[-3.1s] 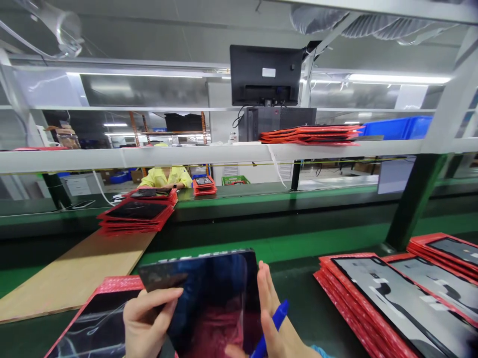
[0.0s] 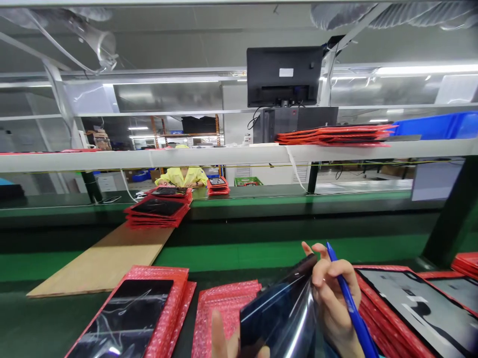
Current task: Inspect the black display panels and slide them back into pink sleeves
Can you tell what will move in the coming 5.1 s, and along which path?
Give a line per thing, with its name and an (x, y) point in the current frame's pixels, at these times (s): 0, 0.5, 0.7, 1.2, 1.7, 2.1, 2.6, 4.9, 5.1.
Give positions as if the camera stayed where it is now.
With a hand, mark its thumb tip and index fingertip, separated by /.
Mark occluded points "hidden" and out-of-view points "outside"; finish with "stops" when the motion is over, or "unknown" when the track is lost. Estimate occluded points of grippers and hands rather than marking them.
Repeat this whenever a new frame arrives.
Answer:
blue pen: (351, 303) (341, 297) (338, 289) (331, 274) (329, 273) (326, 270) (305, 275) hidden hidden
black display panel: (280, 320) (283, 316) (276, 318) (270, 322) (268, 330) (269, 332) (275, 351) outside outside
pink bubble sleeve: (220, 313) (220, 313) (220, 313) (220, 313) (220, 313) (220, 313) (220, 313) outside outside
right hand: (319, 278)/(330, 276) (312, 273)/(319, 266) (305, 265)/(312, 258) (303, 257)/(306, 248) (294, 254)/(302, 254) (290, 256)/(296, 252) (279, 268)/(288, 248) unknown

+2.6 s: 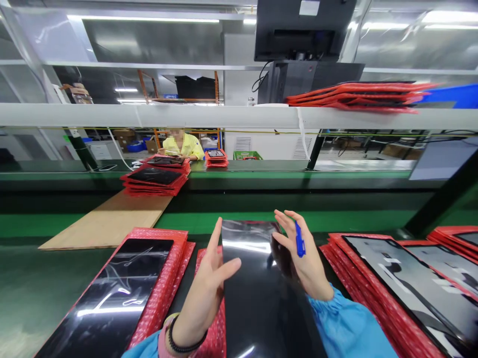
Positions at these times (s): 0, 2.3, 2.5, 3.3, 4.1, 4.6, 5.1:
blue pen: (300, 240) hidden hidden (283, 345) (321, 329) (325, 299) (266, 280)
black display panel: (265, 296) (106, 307) (114, 306) stops
pink bubble sleeve: (205, 273) (155, 304) stops
black display panel: hidden (230, 304) (230, 304) (230, 317) (231, 307) (241, 257) (226, 240)
left hand: (237, 251)/(218, 222) (111, 268)/(115, 252) (100, 262)/(95, 247) (198, 311)/(197, 294) (213, 293)/(209, 270) (218, 235)/(207, 215) (210, 228)/(194, 210)

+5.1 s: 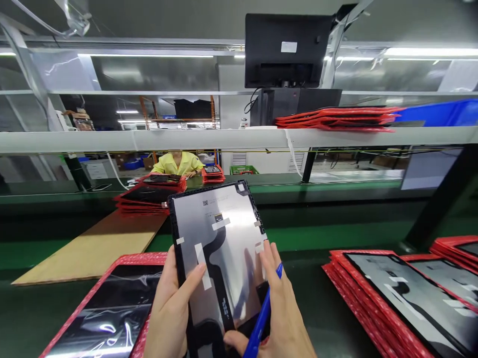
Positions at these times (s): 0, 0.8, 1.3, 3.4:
blue pen: (264, 313) (349, 339) (344, 335) (331, 333)
black display panel: (220, 266) (222, 277) (235, 280) (223, 273)
left hand: (203, 254)/(187, 234) (196, 255)/(181, 232) (209, 266)/(195, 237) (154, 264)/(155, 261)
right hand: (237, 318)/(266, 252) (279, 297)/(273, 286) (273, 277)/(281, 300) (284, 314)/(260, 266)

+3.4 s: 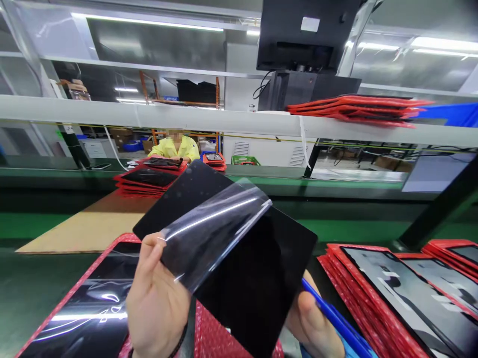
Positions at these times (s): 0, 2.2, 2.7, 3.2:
blue pen: (336, 320) (340, 345) (328, 337) (318, 330)
black display panel: (228, 257) (210, 260) (213, 262) (226, 267)
left hand: (159, 244)/(159, 241) (149, 232)/(145, 234) (165, 235)/(162, 239) (171, 239)/(176, 253)
right hand: (290, 299)/(263, 253) (286, 301)/(291, 341) unknown

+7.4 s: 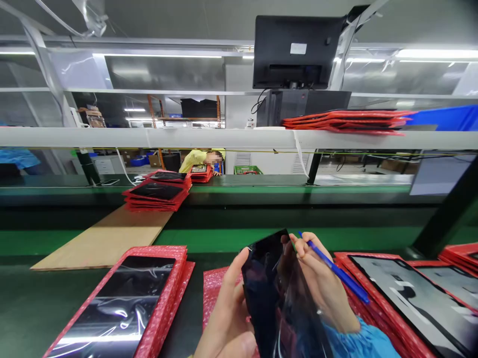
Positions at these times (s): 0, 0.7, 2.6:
blue pen: (336, 270) (340, 267) (321, 256)
black display panel: (282, 298) (272, 313) (277, 314)
left hand: (245, 322)/(247, 252) (234, 259)/(225, 229) (247, 263)/(235, 238)
right hand: (299, 249)/(306, 244) (298, 253)/(305, 242) (290, 238)/(295, 237)

